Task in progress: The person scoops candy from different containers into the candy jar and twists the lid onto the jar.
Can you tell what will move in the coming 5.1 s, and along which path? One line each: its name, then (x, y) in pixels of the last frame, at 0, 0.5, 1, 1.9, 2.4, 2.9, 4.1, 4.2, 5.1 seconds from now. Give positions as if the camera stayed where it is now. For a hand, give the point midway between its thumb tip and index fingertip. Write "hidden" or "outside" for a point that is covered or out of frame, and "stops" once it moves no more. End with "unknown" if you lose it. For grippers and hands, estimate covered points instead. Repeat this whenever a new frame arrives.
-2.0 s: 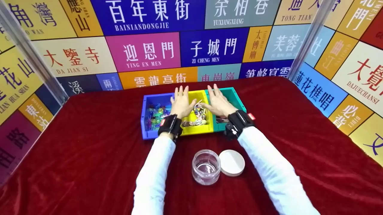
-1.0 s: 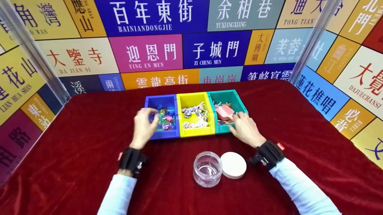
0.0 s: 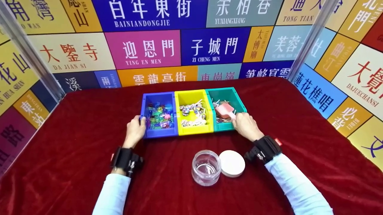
pink plastic scoop: (226, 110) (231, 102) (230, 109) (226, 111) (222, 110) (222, 108) (227, 108) (227, 109) (224, 122)
left hand: (148, 114) (148, 115) (148, 115) (148, 114) (148, 115) (148, 115) (169, 110) (184, 118) (209, 162)
right hand: (239, 118) (243, 102) (238, 108) (236, 111) (230, 113) (234, 112) (240, 114) (241, 115) (240, 125)

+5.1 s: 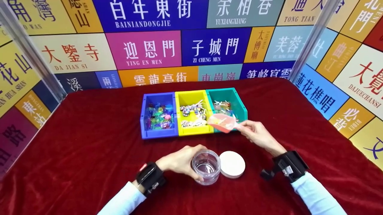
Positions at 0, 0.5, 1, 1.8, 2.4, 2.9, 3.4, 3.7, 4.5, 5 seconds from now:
pink plastic scoop: (224, 123) (221, 134) (221, 138) (220, 138) (219, 138) (217, 129) (207, 115) (203, 116) (201, 116) (199, 117)
clear plastic candy jar: (206, 167) (202, 155) stops
left hand: (209, 163) (206, 152) (205, 151) (204, 151) (204, 150) (199, 147) (163, 112) (149, 111) (147, 116) (147, 116)
right hand: (240, 126) (239, 134) (238, 136) (237, 136) (236, 135) (234, 127) (220, 112) (213, 112) (200, 110) (207, 111)

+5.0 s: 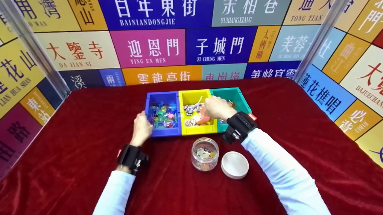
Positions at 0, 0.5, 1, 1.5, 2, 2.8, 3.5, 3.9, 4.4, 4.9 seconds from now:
pink plastic scoop: (203, 116) (199, 115) (194, 114) (193, 111) (193, 110) (193, 107) (198, 103) (204, 102) (213, 117) (218, 134)
left hand: (151, 115) (151, 115) (151, 114) (151, 114) (151, 114) (150, 113) (151, 112) (161, 107) (194, 127) (207, 148)
right hand: (211, 111) (210, 110) (204, 111) (201, 112) (204, 113) (203, 108) (210, 105) (217, 105) (230, 120) (236, 134)

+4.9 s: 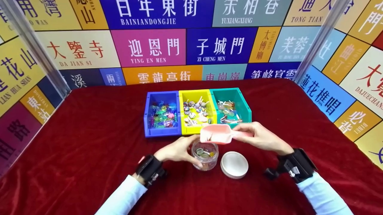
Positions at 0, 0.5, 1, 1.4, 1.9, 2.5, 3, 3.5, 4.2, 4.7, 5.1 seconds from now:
pink plastic scoop: (218, 134) (220, 140) (221, 140) (221, 141) (222, 136) (210, 124) (183, 116) (170, 116) hidden hidden (168, 119)
left hand: (207, 148) (207, 149) (207, 149) (206, 149) (207, 148) (179, 127) (150, 113) stops
right hand: (236, 134) (237, 139) (236, 139) (237, 139) (238, 134) (226, 124) (196, 112) (180, 113) (170, 113) (171, 111) (174, 113)

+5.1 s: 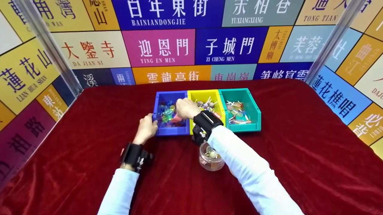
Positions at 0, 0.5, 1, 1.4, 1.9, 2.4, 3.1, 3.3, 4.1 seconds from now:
pink plastic scoop: (177, 118) (174, 119) (169, 116) (168, 116) (169, 112) (169, 112) (170, 112) (171, 110) (171, 104)
right hand: (183, 112) (178, 115) (174, 114) (174, 116) (173, 116) (175, 115) (180, 111) (182, 112) (181, 108)

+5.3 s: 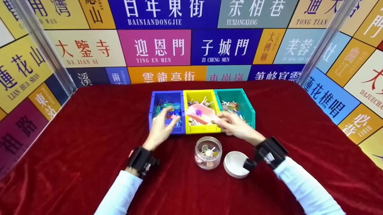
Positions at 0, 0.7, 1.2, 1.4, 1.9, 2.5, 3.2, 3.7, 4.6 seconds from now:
pink plastic scoop: (202, 114) (218, 132) (225, 138) (225, 138) (225, 138) (224, 130) (208, 116) (205, 116) (202, 115)
left hand: (180, 110) (207, 137) (211, 147) (211, 147) (210, 147) (210, 147) (164, 110) (155, 111) (155, 112)
right hand: (217, 119) (236, 132) (242, 137) (242, 137) (240, 138) (240, 129) (219, 114) (213, 113) (215, 108)

